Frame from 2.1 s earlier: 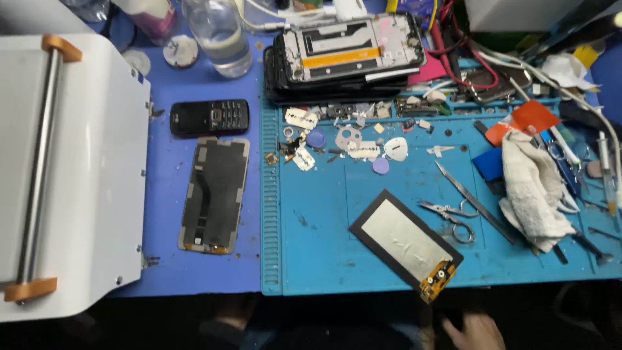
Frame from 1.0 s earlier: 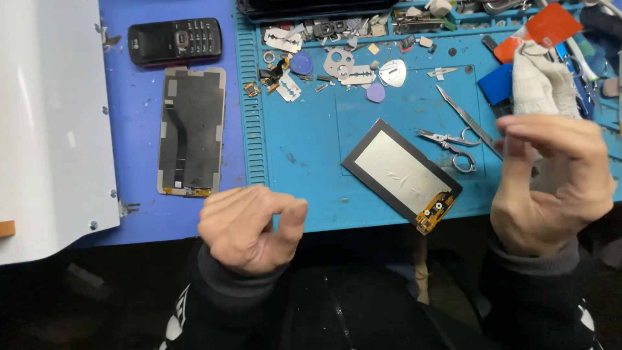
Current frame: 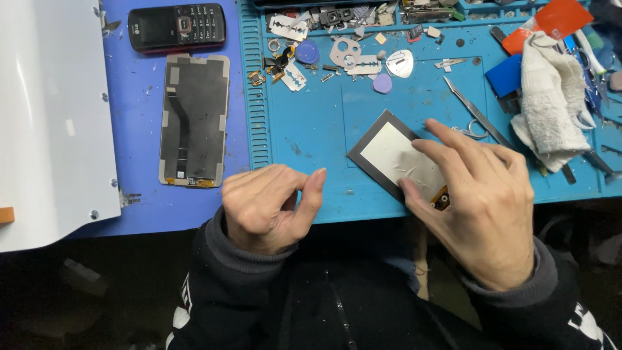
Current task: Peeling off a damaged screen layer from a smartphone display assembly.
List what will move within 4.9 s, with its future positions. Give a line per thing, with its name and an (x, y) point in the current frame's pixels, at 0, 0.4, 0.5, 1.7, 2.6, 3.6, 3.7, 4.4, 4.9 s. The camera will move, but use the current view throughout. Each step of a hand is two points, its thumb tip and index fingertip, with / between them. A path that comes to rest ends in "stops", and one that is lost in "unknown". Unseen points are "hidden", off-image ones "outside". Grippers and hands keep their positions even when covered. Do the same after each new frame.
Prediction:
damaged smartphone display panel: (403, 163) (403, 162) (405, 164) (398, 129) (385, 127) (389, 125) (391, 126) (388, 125) (390, 120)
left hand: (317, 167)/(302, 199) (318, 167)/(302, 198) (319, 167)/(303, 198) (369, 154)/(341, 102) (363, 132)/(360, 120) (361, 138)/(356, 126) (361, 140)/(358, 126) (379, 124)/(360, 83) (376, 126)/(367, 85)
right hand: (402, 188)/(418, 145) (386, 192)/(402, 140) (391, 189)/(403, 150) (436, 129)/(456, 86) (414, 138)/(431, 105) (418, 133)/(431, 108) (419, 137)/(432, 109) (418, 144)/(427, 118) (423, 72)/(437, 65)

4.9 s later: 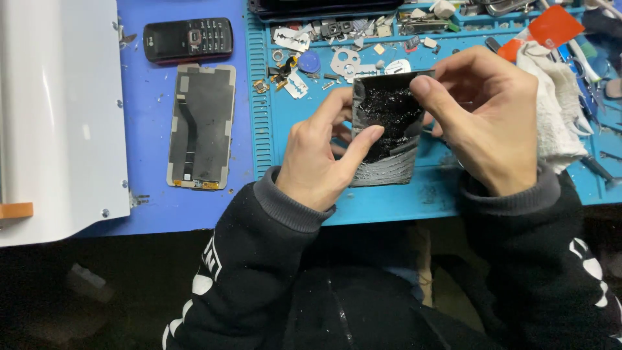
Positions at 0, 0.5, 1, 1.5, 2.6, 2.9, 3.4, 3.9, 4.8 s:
right hand: (417, 86)/(430, 81) (428, 78)/(425, 74) (426, 71)/(422, 68) (418, 73)/(416, 78) (417, 74)/(414, 84) (433, 75)/(417, 89) (424, 76)/(415, 75) (422, 77)/(415, 75) (456, 62)/(422, 69)

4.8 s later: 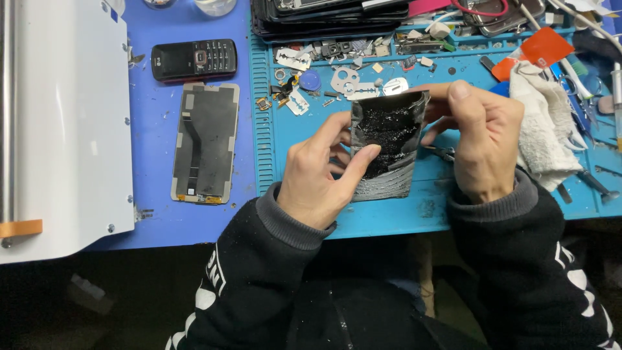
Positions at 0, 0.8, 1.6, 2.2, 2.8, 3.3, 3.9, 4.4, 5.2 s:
right hand: (448, 90)/(417, 95) (420, 98)/(420, 97) (430, 93)/(422, 93) (428, 94)/(422, 93) (427, 98)/(419, 96) (435, 103)/(418, 95) (425, 114)/(414, 101) (414, 119)/(410, 106) (431, 104)/(417, 102)

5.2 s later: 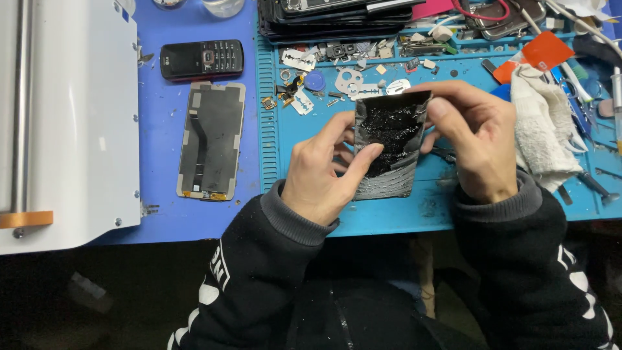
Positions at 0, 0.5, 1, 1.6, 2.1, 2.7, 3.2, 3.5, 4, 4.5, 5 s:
damaged smartphone display panel: (388, 147) (387, 146) (387, 146) (386, 146) (387, 146) (387, 147) (387, 146) (387, 146) (388, 148) (376, 163) (349, 145)
left hand: (377, 151)/(365, 120) (377, 151)/(365, 118) (376, 151)/(366, 119) (375, 152)/(365, 121) (375, 151)/(365, 120) (375, 154)/(363, 118) (375, 152)/(366, 118) (375, 151)/(365, 123) (372, 143)/(369, 126) (371, 147)/(371, 121) (336, 123)/(334, 102)
right hand: (433, 105)/(419, 103) (425, 109)/(420, 96) (427, 101)/(422, 98) (430, 96)/(421, 106) (429, 116)/(420, 83) (418, 120)/(418, 101) (418, 117)/(422, 102) (416, 115)/(420, 103) (417, 114)/(419, 102) (409, 122)/(400, 108) (406, 122)/(394, 115)

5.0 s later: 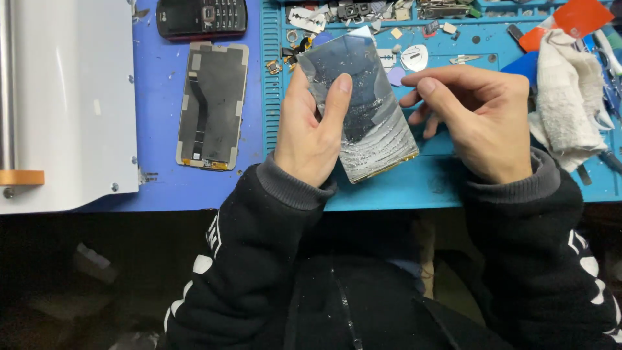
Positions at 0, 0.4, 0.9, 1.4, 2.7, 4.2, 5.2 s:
damaged smartphone display panel: (362, 109) (364, 112) (379, 124) (381, 128) (387, 137) (385, 135) (388, 141)
left hand: (349, 83)/(348, 61) (357, 91)/(359, 69) (378, 106)/(375, 80) (380, 112)/(373, 83) (385, 115)/(380, 87) (381, 112)/(379, 91) (390, 112)/(392, 85)
right hand: (424, 87)/(411, 79) (415, 91)/(422, 97) (435, 82)/(428, 66) (417, 90)/(407, 79) (419, 91)/(410, 93) (424, 88)/(415, 98) (429, 80)/(406, 100)

